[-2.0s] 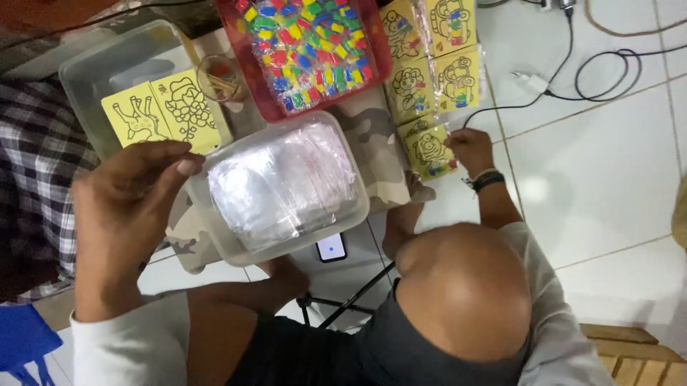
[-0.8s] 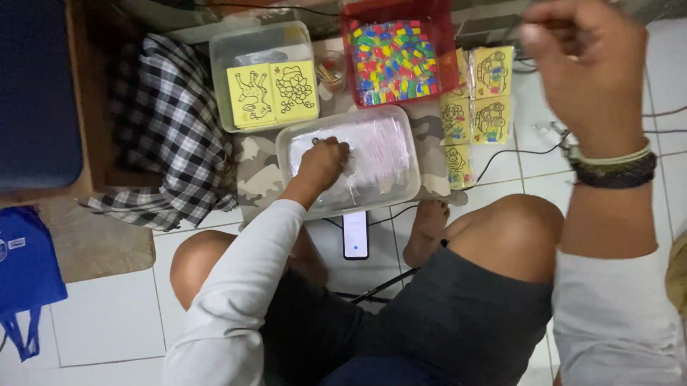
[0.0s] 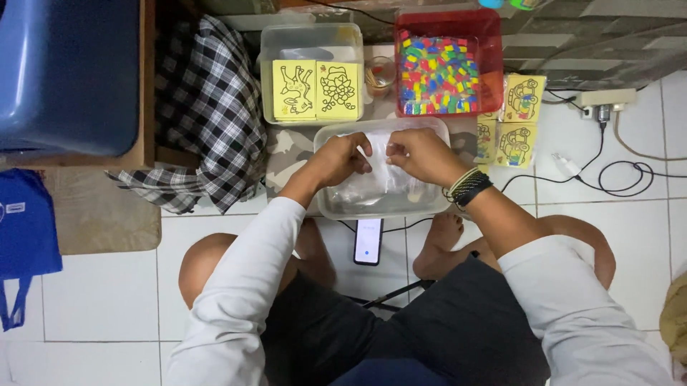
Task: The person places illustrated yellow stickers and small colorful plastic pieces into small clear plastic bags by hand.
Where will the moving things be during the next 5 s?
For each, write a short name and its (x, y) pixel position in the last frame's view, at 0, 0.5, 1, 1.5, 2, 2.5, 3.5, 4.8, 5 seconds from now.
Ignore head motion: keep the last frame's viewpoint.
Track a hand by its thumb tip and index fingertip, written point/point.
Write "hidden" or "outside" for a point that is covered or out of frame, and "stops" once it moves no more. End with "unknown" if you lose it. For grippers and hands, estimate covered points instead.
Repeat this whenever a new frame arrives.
small clear plastic bag: (379, 161) (385, 155) (397, 147) (354, 93) (210, 40) (218, 34) (351, 99) (369, 98) (363, 109)
yellow sticker with grape drawing: (337, 90) (337, 90) (337, 90) (337, 90) (337, 90) (303, 88) (434, 29) (362, 112) (354, 129)
left hand: (364, 168)/(367, 158) (380, 171)/(390, 138) (382, 157)/(390, 147) (313, 78)/(304, 65) (219, 48)/(212, 39) (223, 42)/(220, 32) (343, 109)/(344, 94) (372, 111)/(369, 104) (369, 112)/(371, 95)
right hand: (393, 162)/(395, 156) (398, 142)/(392, 146) (409, 123)/(403, 122) (401, 79)/(404, 56) (323, 84)/(320, 63) (295, 61)/(298, 35) (469, 21)/(473, 31) (379, 77)/(380, 75) (368, 111)/(373, 96)

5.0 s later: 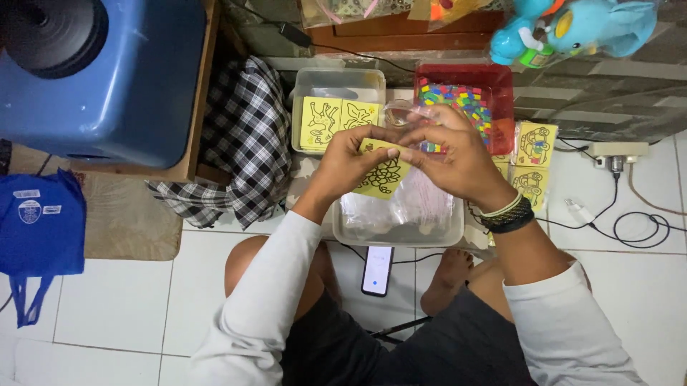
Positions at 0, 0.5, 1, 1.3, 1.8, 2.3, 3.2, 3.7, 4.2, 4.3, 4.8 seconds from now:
small clear plastic bag: (391, 152) (399, 143) (385, 122) (376, 110) (371, 109) (376, 106) (414, 133) (412, 134) (411, 135) (412, 136) (404, 139)
yellow sticker with grape drawing: (381, 169) (390, 157) (372, 142) (365, 135) (364, 132) (365, 129) (396, 148) (397, 151) stops
strip of colorful plastic pieces: hidden hidden hidden hidden hidden (455, 132) (434, 128) (423, 118) (416, 141) (418, 150) (404, 170)
left hand: (395, 155)/(397, 140) (386, 166)/(387, 149) (361, 149)/(364, 137) (357, 142)/(356, 126) (353, 139)/(354, 123) (360, 140)/(357, 124) (395, 158)/(400, 144) (402, 163)/(404, 150) (403, 165)/(403, 152) (404, 165)/(403, 152) (405, 157)/(409, 137)
right hand: (396, 155)/(401, 143) (420, 135)/(423, 133) (447, 107)/(446, 106) (468, 125)/(463, 117) (448, 151)/(454, 138) (461, 131)/(463, 132) (436, 124)/(443, 115) (422, 128)/(420, 113) (417, 134)/(418, 116) (425, 128)/(426, 119) (413, 133)/(414, 135)

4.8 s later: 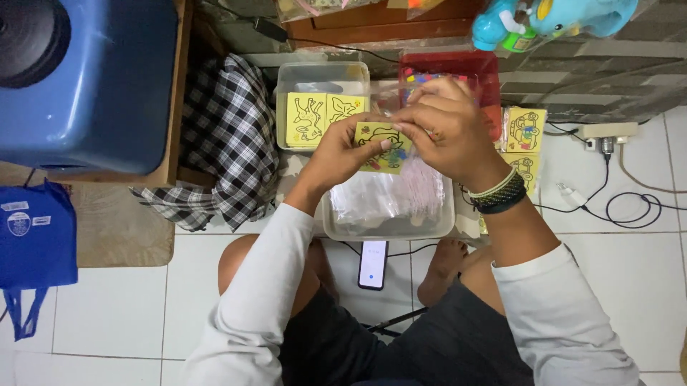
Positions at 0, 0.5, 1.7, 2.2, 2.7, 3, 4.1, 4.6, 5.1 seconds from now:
small clear plastic bag: (386, 129) (341, 99) (317, 94) (327, 93) (371, 115) (375, 119) (368, 123) (364, 127) (361, 120)
yellow sticker with grape drawing: (381, 146) (340, 112) (316, 114) (324, 115) (364, 132) (369, 137) (363, 140) stops
strip of colorful plastic pieces: (389, 160) (348, 124) (323, 127) (332, 131) (363, 145) (367, 150) (369, 155) (365, 155) (366, 147)
wooden toothpick: hidden hidden hidden (394, 75) (395, 82) (385, 108) hidden hidden hidden
left hand: (389, 147)/(392, 126) (341, 107)/(341, 100) (316, 109)/(313, 105) (323, 113)/(322, 104) (360, 135)/(362, 126) (367, 140)/(369, 127) (366, 138)/(366, 120) (360, 120)/(363, 109) (350, 112)/(348, 95)
right hand: (394, 122)/(395, 123) (436, 63)/(430, 57) (380, 115)/(379, 111) (415, 67)/(412, 60) (414, 81)/(411, 74) (392, 104)/(392, 90) (384, 119)/(388, 114) (375, 121)/(380, 121) (378, 115)/(379, 106)

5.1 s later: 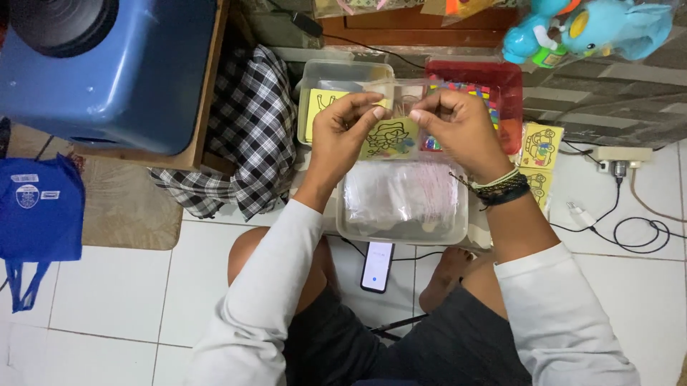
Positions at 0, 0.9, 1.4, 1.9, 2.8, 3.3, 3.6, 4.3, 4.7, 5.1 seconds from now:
small clear plastic bag: (393, 121) (399, 116) (388, 131) (395, 130) (398, 138) (451, 125) (603, 112) (479, 218) (482, 218) (488, 218)
yellow sticker with grape drawing: (389, 138) (396, 138) (388, 135) (394, 136) (398, 138) (451, 125) (603, 112) (479, 218) (482, 218) (488, 218)
strip of colorful plastic pieces: (395, 148) (404, 150) (398, 148) (401, 146) (409, 153) (464, 141) (616, 128) (482, 228) (487, 227) (492, 225)
left hand: (385, 111)/(384, 94) (393, 124)/(399, 106) (388, 121)/(393, 102) (384, 123)/(390, 114) (386, 121)/(387, 111) (412, 112)/(405, 110) (422, 114)/(417, 112) (390, 182)/(397, 166) (382, 190)/(385, 164) (379, 188)/(383, 175)
right hand: (410, 117)/(412, 109) (426, 94)/(424, 101) (413, 127)/(415, 102) (424, 125)/(422, 111) (430, 113)/(434, 106) (471, 114)/(473, 114) (614, 108)/(625, 105) (485, 218)/(485, 218) (491, 214)/(489, 215) (506, 215)/(508, 216)

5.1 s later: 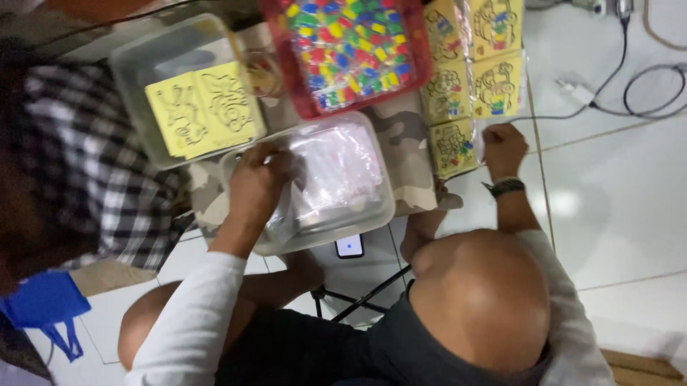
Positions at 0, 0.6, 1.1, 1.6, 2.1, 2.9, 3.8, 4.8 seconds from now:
small clear plastic bag: (288, 193) (285, 197) (239, 209) (224, 189) (229, 203) (204, 151) outside outside
yellow sticker with fish drawing: (229, 102) (229, 102) (229, 102) (229, 102) (229, 102) (229, 102) (235, 95) (212, 110)
left hand: (294, 176)/(292, 159) (276, 175)/(275, 172) (206, 224)/(205, 223) (215, 199)/(220, 177) (235, 202)/(229, 187) (197, 194)/(194, 172) (27, 170)/(6, 159) (32, 174)/(22, 154)
right hand: (486, 132)/(488, 133) (335, 160)/(316, 139) (263, 197)/(264, 168) (211, 175)/(202, 129) (217, 233)/(179, 167) (231, 161)/(230, 151) (254, 108)/(218, 60) (230, 102)/(221, 87)

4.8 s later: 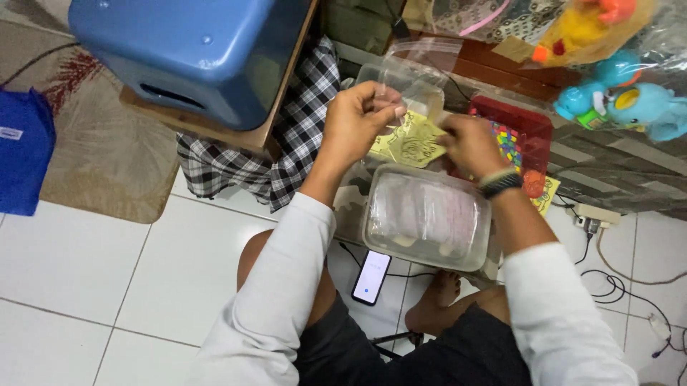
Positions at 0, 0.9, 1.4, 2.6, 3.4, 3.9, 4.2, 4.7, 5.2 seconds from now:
small clear plastic bag: (413, 86) (468, 205) (469, 205) (486, 187) (472, 147) (471, 143) stops
yellow sticker with fish drawing: (416, 139) (573, 167) (570, 174) (492, 204) (467, 165) (463, 162) stops
left hand: (400, 112)/(395, 99) (470, 191)/(476, 175) (472, 193)/(479, 182) (480, 194)/(486, 178) (446, 167)/(444, 155) (444, 165)/(446, 150) stops
right hand: (440, 144)/(442, 133) (582, 165)/(578, 168) (587, 167)/(578, 169) (499, 200)/(504, 188) (532, 156)/(529, 151) (494, 167)/(487, 166) (492, 165)/(489, 162) (510, 157)/(508, 153) (504, 161)/(505, 153)

